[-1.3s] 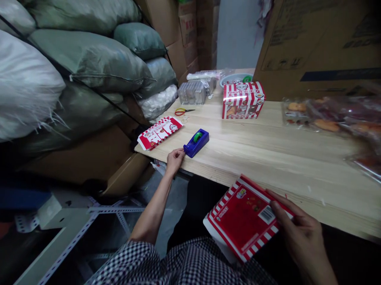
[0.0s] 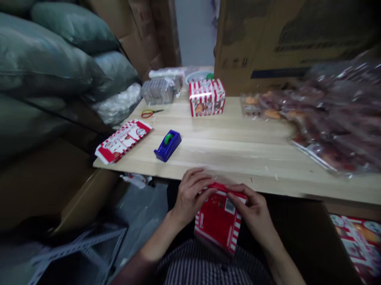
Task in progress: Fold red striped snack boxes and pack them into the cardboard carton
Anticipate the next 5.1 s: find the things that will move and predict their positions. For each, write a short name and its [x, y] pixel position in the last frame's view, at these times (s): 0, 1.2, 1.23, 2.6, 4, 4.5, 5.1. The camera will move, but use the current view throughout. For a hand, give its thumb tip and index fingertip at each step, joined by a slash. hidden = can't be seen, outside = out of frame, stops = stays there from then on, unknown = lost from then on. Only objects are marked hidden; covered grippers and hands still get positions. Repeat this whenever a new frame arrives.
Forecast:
red striped snack box: [218, 218] [209, 161] [209, 161] [205, 163] [215, 174] [213, 173] [211, 190]
clear plastic snack packet: hidden outside outside [160, 189] [177, 179] [179, 170] [208, 172]
left hand: [213, 191]/[216, 182] [206, 156]/[206, 148] [205, 156]/[206, 149] [141, 183]/[144, 178] [175, 169]/[177, 168] [169, 168]/[171, 159] [195, 189]/[191, 168]
right hand: [231, 195]/[228, 190] outside outside [212, 178]/[196, 150] [214, 189]/[204, 163] [209, 190]/[204, 160] [201, 206]/[232, 176]

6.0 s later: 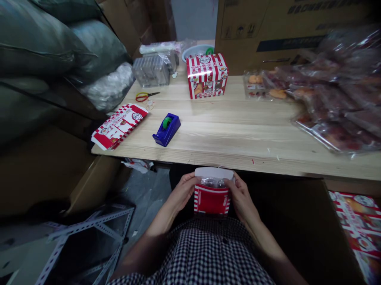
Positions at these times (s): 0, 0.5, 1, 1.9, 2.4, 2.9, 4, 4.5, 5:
red striped snack box: [213, 195] [214, 200] [210, 204] [211, 205] [210, 206] [211, 202] [211, 206] stops
left hand: [203, 178]/[207, 175] [203, 178]/[204, 176] [199, 179]/[201, 177] [199, 180]/[205, 175] [199, 181]/[205, 177] [205, 181]/[210, 173] [201, 189]/[209, 179] [201, 184]/[208, 177] [206, 184]/[213, 178]
right hand: [227, 177]/[223, 167] [231, 181]/[230, 170] [236, 177]/[232, 169] [226, 181]/[221, 175] [224, 185]/[217, 178] [222, 180]/[217, 177] [224, 188]/[216, 181] [218, 181]/[214, 179] [226, 186]/[216, 178]

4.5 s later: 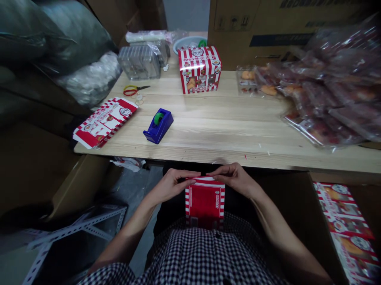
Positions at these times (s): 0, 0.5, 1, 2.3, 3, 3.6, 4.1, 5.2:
red striped snack box: [205, 203] [205, 203] [205, 203] [207, 194] [208, 189] [264, 195] outside outside
left hand: [196, 181]/[202, 174] [200, 181]/[208, 174] [195, 175]/[200, 168] [153, 147]/[155, 147] [206, 177]/[195, 162] [256, 229]/[285, 236] [262, 197]/[275, 176] [219, 181]/[223, 170]
right hand: [213, 177]/[209, 175] [221, 182]/[211, 175] [212, 180]/[205, 176] [218, 180]/[212, 175] [218, 187]/[208, 176] [340, 232]/[299, 193] outside outside

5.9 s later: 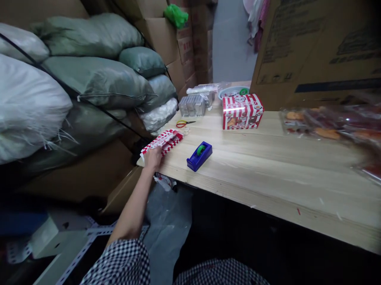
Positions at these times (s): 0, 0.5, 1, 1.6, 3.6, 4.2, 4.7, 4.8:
red striped snack box: [161, 143] [248, 227] [265, 228] [247, 241] [249, 252] stops
left hand: [160, 148]/[160, 152] [226, 216]/[224, 200] [255, 232]/[251, 222] [233, 206]/[228, 189] [233, 206]/[233, 198] [237, 207]/[240, 200] [240, 212]/[246, 207] [240, 212]/[245, 207]

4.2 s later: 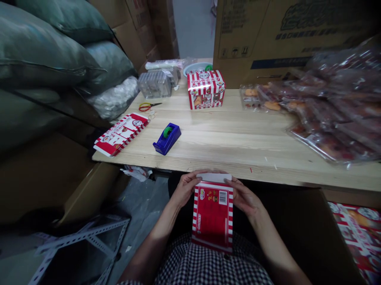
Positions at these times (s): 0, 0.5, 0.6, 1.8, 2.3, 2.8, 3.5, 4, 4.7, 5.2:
red striped snack box: [213, 214] [214, 212] [213, 213] [214, 210] [215, 210] [215, 214] [214, 213] [214, 213] [213, 214] [221, 206]
left hand: [202, 179]/[206, 171] [205, 182]/[210, 176] [205, 181]/[210, 176] [207, 181]/[212, 178] [208, 176]/[213, 178] [206, 183]/[212, 180] [205, 182]/[210, 181] [204, 183]/[209, 182] [197, 181]/[202, 172] [162, 138]/[160, 145]
right hand: [227, 180]/[222, 176] [225, 183]/[222, 177] [225, 182]/[222, 176] [228, 183]/[222, 182] [225, 180]/[219, 177] [224, 185]/[218, 181] [225, 184]/[217, 180] [226, 187]/[216, 181] [222, 187]/[216, 183] [232, 186]/[228, 180]

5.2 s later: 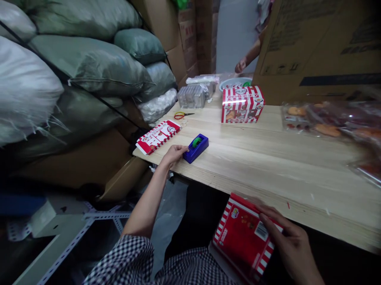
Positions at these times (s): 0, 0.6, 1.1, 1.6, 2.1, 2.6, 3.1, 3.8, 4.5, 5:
red striped snack box: [245, 237] [245, 227] [236, 210] [244, 225] [240, 186] [241, 176] [250, 176] [239, 172] [239, 187] [242, 194]
clear plastic snack packet: hidden hidden hidden hidden hidden outside outside [215, 222] [185, 189] [196, 188]
left hand: [192, 148]/[189, 153] [184, 157]/[182, 161] [236, 210]/[219, 180] [234, 203]/[223, 179] [234, 169]/[235, 170] [229, 167]/[230, 160] [238, 171]/[242, 165] [212, 209]/[221, 182] [174, 177]/[177, 174] [184, 175]/[183, 171]
right hand: [262, 218]/[258, 209] [270, 218]/[267, 207] [246, 228]/[239, 219] [269, 212]/[269, 207] [292, 187]/[292, 185] outside unknown

